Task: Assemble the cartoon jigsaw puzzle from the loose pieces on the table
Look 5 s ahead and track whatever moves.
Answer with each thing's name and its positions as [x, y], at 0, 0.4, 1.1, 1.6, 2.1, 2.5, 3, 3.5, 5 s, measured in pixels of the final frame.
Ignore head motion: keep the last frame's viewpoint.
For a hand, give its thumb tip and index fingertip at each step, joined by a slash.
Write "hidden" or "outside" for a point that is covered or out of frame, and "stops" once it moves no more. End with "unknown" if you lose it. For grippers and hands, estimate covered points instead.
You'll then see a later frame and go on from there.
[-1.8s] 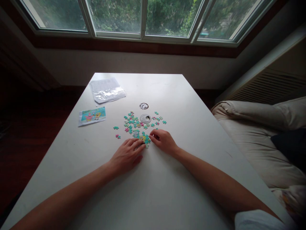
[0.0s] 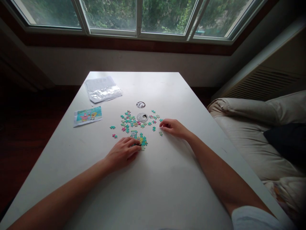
right hand: [163, 128]/[161, 128] [161, 125]/[159, 125] [161, 125]/[159, 125] [161, 125]/[159, 125] [161, 125]/[159, 125] [161, 125]/[159, 125] [161, 125]/[159, 125] [155, 130]/[155, 129] [155, 132]/[153, 132]

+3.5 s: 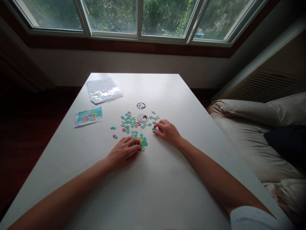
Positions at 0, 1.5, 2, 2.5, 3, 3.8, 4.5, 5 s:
partly assembled cartoon puzzle: [140, 141] [143, 140] [144, 141] [146, 143] stops
teal puzzle piece: [154, 129] [153, 131] [151, 134] [145, 136] stops
left hand: [137, 152]/[142, 150] [139, 156]/[146, 150] [140, 157]/[147, 151] [142, 160]/[149, 153] stops
right hand: [155, 131]/[155, 129] [155, 133]/[153, 133] [153, 135]/[152, 136] [147, 138]/[146, 139] stops

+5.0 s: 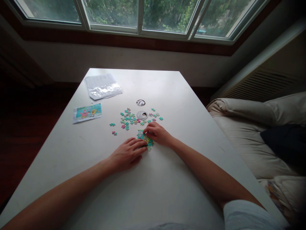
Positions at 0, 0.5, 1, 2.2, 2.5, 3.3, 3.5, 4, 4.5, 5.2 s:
partly assembled cartoon puzzle: [146, 141] [146, 140] [145, 140] [146, 140] [146, 140] [146, 140] [146, 140] [144, 140] [140, 142] [138, 142]
teal puzzle piece: [144, 133] [144, 133] [145, 133] [145, 131] [145, 131] [150, 126] [152, 125] [153, 127] [151, 133] [151, 133]
right hand: [147, 133]/[144, 135] [146, 135]/[144, 136] [148, 134]/[146, 134] [149, 133]/[145, 132] [148, 132]/[144, 130] [154, 127]/[151, 126] [156, 125]/[153, 124] [157, 126]/[154, 126] [155, 128]/[152, 129] [155, 121]/[154, 118]

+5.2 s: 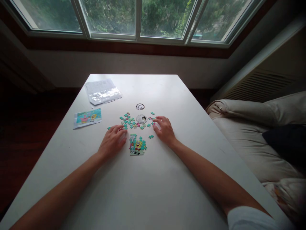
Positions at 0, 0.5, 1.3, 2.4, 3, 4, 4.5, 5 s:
left hand: [125, 137]/[128, 133] [125, 126]/[124, 115] [129, 126]/[131, 119] [128, 128]/[132, 126] [125, 124]/[128, 122] [118, 121]/[122, 121] stops
right hand: [154, 125]/[153, 122] [146, 123]/[146, 114] [148, 129]/[145, 126] [150, 128]/[147, 127] [155, 122]/[153, 123] [159, 119]/[158, 120] stops

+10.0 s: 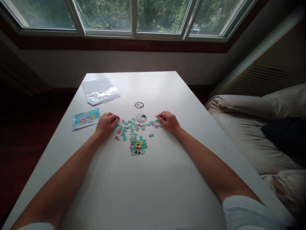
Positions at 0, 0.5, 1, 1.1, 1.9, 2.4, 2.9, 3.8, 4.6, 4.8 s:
small green puzzle piece: hidden hidden hidden hidden [133, 120] [132, 121] [132, 124] [130, 123] [134, 131] [136, 132]
left hand: [118, 119]/[120, 120] [118, 120]/[120, 120] [117, 120]/[120, 120] [117, 120]/[120, 120] [117, 120]/[120, 120] [118, 120]/[121, 120] [118, 120]/[121, 120] [128, 123]/[129, 124] [126, 127]/[126, 130] [129, 130]/[128, 133]
right hand: [159, 117]/[158, 119] [158, 119]/[156, 120] [158, 118]/[157, 120] [157, 119]/[156, 120] [134, 120]/[133, 121] [133, 124]/[132, 122] [134, 127]/[132, 124] [131, 124]/[131, 120] [134, 135]/[135, 132] [136, 134]/[137, 131]

